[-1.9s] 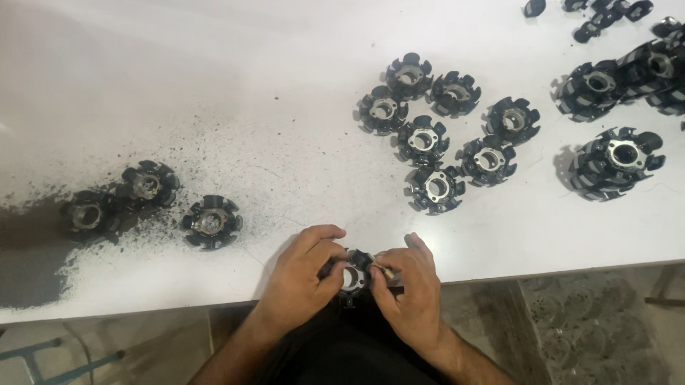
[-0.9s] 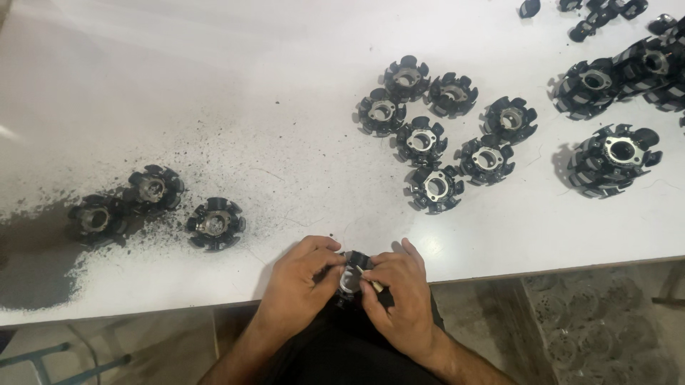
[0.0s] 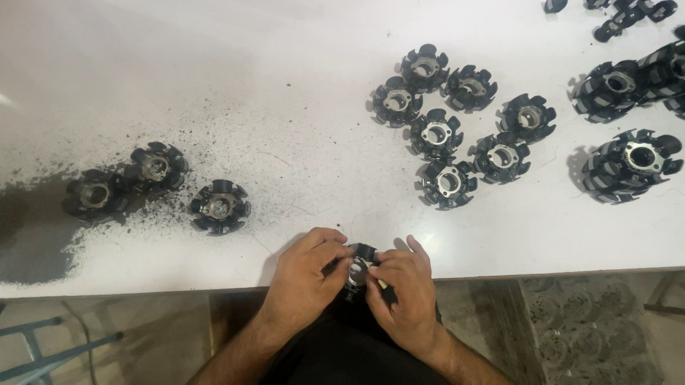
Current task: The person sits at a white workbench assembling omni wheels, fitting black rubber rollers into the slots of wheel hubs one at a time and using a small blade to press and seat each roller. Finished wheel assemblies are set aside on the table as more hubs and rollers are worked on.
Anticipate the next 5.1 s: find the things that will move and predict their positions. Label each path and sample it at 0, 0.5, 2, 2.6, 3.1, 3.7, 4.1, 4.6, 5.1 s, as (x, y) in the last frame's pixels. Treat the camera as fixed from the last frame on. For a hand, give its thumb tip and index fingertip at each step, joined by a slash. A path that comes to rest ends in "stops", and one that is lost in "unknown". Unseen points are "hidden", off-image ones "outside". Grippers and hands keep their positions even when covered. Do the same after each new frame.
small blade with taped handle: (379, 281) (372, 280) (380, 270) (374, 277) (364, 278) stops
black slotted wheel hub: (359, 271) (356, 268) (388, 142) stops
black slotted wheel hub: (219, 207) (219, 207) (342, 264) (340, 266) (337, 266) (337, 261) (333, 263) (335, 263) (338, 259)
left hand: (349, 261)/(349, 252) (341, 267)/(342, 257) (351, 279)/(335, 265) (346, 278)/(344, 257) (338, 269)/(334, 257) (339, 264)/(334, 263) (340, 266)/(331, 254) (339, 271)/(336, 260) (341, 260)/(335, 261)
right hand: (369, 281)/(374, 272) (366, 280)/(371, 272) (371, 271)/(378, 262) (366, 279)/(369, 268) (359, 278)/(361, 268) stops

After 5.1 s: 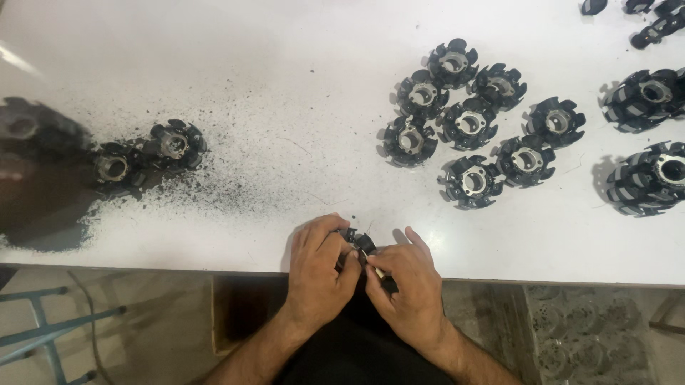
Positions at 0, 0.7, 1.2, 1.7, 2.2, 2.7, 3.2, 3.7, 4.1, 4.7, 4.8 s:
small blade with taped handle: (377, 271) (364, 255) (380, 256) (380, 255) (379, 254) (378, 248) (373, 269) (382, 273) (378, 271) (367, 261) (367, 261)
left hand: (354, 254)/(349, 255) (347, 254)/(341, 252) (345, 256)/(336, 239) (348, 257)/(339, 245) (345, 250)/(344, 233) (346, 252)/(349, 239) (347, 252)/(347, 241) (352, 251)/(350, 240) (353, 250)/(352, 242) (344, 257)/(343, 249) (345, 257)/(343, 251)
right hand: (370, 269)/(373, 259) (362, 263)/(364, 258) (372, 257)/(375, 247) (371, 255)/(378, 247) (374, 253)/(380, 244) (373, 246)/(378, 235) (369, 268)/(374, 256) (376, 268)/(381, 260) (371, 266)/(378, 257) (365, 270)/(371, 261) (364, 270)/(371, 261)

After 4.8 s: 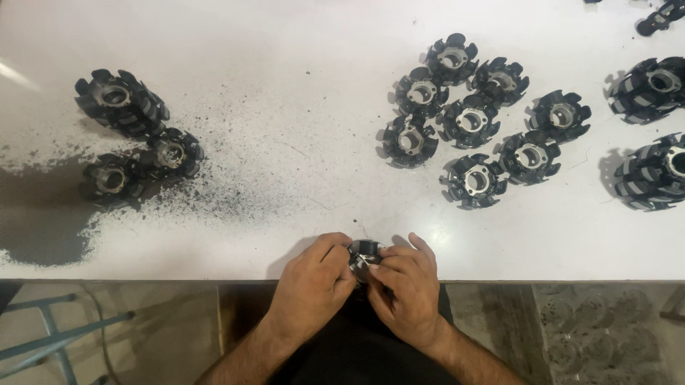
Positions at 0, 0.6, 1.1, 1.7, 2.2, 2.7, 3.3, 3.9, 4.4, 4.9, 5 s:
small blade with taped handle: (370, 266) (366, 253) (417, 219) stops
black slotted wheel hub: (363, 263) (361, 257) (379, 231) (429, 86) (428, 102) (415, 100) stops
black slotted wheel hub: (452, 59) (452, 59) (452, 59) (452, 59) (452, 59) (452, 59) (457, 2) outside outside stops
black slotted wheel hub: (561, 114) (561, 114) (561, 114) (561, 114) (561, 114) (559, 104) (513, 41) hidden hidden hidden hidden
black slotted wheel hub: (476, 181) (476, 181) (476, 181) (541, 147) (500, 91) (491, 75) stops
stack of black wheel hubs: (654, 171) (654, 171) (654, 171) (654, 171) (654, 171) (654, 171) (654, 171) outside outside stops
left hand: (347, 265)/(346, 259) (346, 260)/(342, 253) (408, 268)/(405, 199) (462, 116)/(456, 48) (455, 129)/(456, 66) (495, 45)/(475, 2) (487, 10)/outside outside outside (383, 133)/(348, 62) (444, 127)/(409, 15)
right hand: (368, 278)/(374, 270) (366, 268)/(370, 260) (475, 215)/(504, 193) (511, 177)/(555, 157) (489, 127)/(517, 115) (564, 120)/(593, 89) (551, 65)/(552, 16) outside outside outside outside

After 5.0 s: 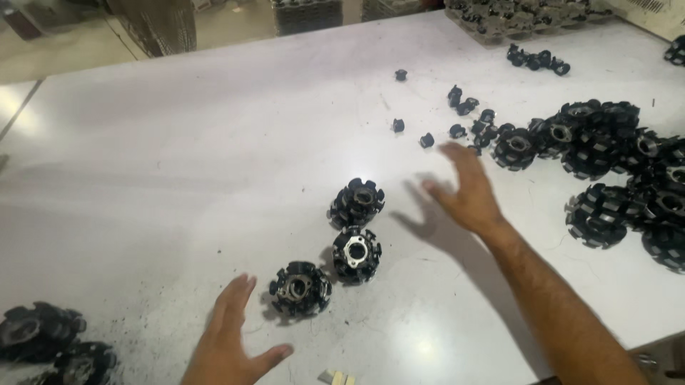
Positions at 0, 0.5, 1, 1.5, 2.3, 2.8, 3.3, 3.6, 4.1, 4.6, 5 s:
small blade with taped handle: (337, 379) (337, 379) (337, 379) (355, 370) outside (342, 335) (361, 345) (366, 365) outside outside outside
black slotted wheel hub: (299, 289) (322, 237) (461, 259) (483, 235) stops
black slotted wheel hub: (84, 366) (84, 366) (84, 366) (84, 366) (84, 366) (197, 349) outside outside outside stops
black slotted wheel hub: outside outside outside outside outside (126, 384) (191, 384) stops
black slotted wheel hub: (362, 199) (365, 203) (509, 236) (550, 212) stops
black slotted wheel hub: (356, 251) (359, 252) (498, 298) (522, 284) stops
left hand: (292, 342)/(253, 270) (342, 296)/(322, 214) (464, 321)/(464, 232) (204, 281)/(210, 266) outside outside/(153, 363) outside outside outside outside outside
right hand: (425, 187)/(440, 148) (349, 281)/(360, 242) (476, 317)/(486, 270) outside outside outside outside/(315, 382) outside outside outside outside

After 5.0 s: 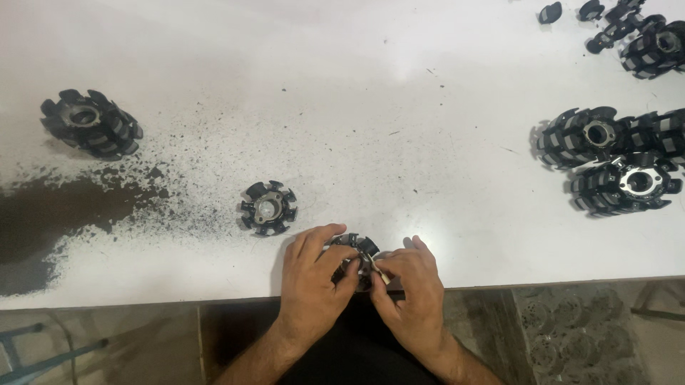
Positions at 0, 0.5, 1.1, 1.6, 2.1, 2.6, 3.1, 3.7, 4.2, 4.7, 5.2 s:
small blade with taped handle: (381, 274) (381, 269) (377, 270) (390, 263) (386, 260) (382, 276) (381, 277) (377, 279) (373, 273) (459, 218) (398, 259)
black slotted wheel hub: (354, 262) (358, 258) (356, 257) (357, 263) (356, 265) (362, 270) (362, 269) (359, 268) (361, 265) (495, 149) (495, 149)
black slotted wheel hub: (268, 207) (268, 207) (268, 207) (268, 207) (268, 207) (268, 207) (268, 207) (268, 207) (268, 207) (272, 206) (350, 269)
left hand: (357, 265)/(353, 254) (362, 259)/(355, 258) (356, 260)/(351, 259) (352, 259)/(344, 242) (350, 266)/(352, 252) (352, 261)/(349, 248) (351, 259)/(348, 248) (344, 267)/(342, 256) (347, 272)/(344, 260) (301, 228)/(244, 200) (349, 308)/(349, 248)
right hand: (375, 275)/(379, 264) (374, 270)/(379, 261) (372, 271)/(374, 260) (383, 262)/(389, 253) (378, 261)/(382, 251) (373, 277)/(378, 265) (373, 276)/(378, 266) (367, 279)/(374, 267) (368, 277)/(373, 265) (455, 222)/(465, 214) (400, 266)/(406, 255)

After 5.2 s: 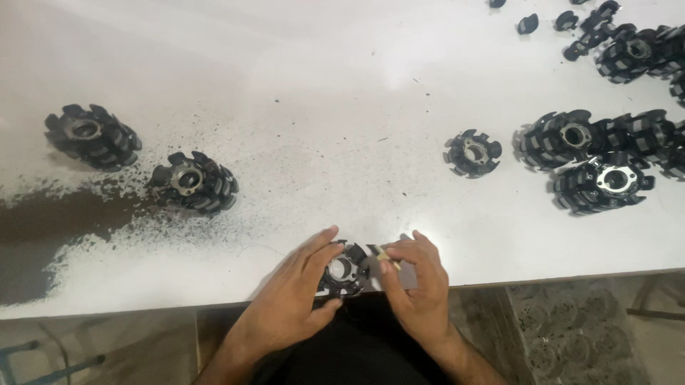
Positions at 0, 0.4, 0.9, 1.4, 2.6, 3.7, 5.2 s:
small blade with taped handle: (384, 257) (372, 263) (376, 273) (368, 277) (374, 273) (372, 260) (349, 258)
left hand: (338, 305)/(337, 247) (341, 269)/(334, 261) (349, 276)/(346, 253) (342, 268)/(340, 257) (331, 264)/(319, 255) (337, 267)/(339, 253) (329, 271)/(330, 261)
right hand: (386, 264)/(391, 252) (363, 264)/(366, 254) (367, 274)/(374, 261) (361, 279)/(364, 265) (366, 273)/(372, 263) (363, 262)/(367, 252) (352, 267)/(353, 258)

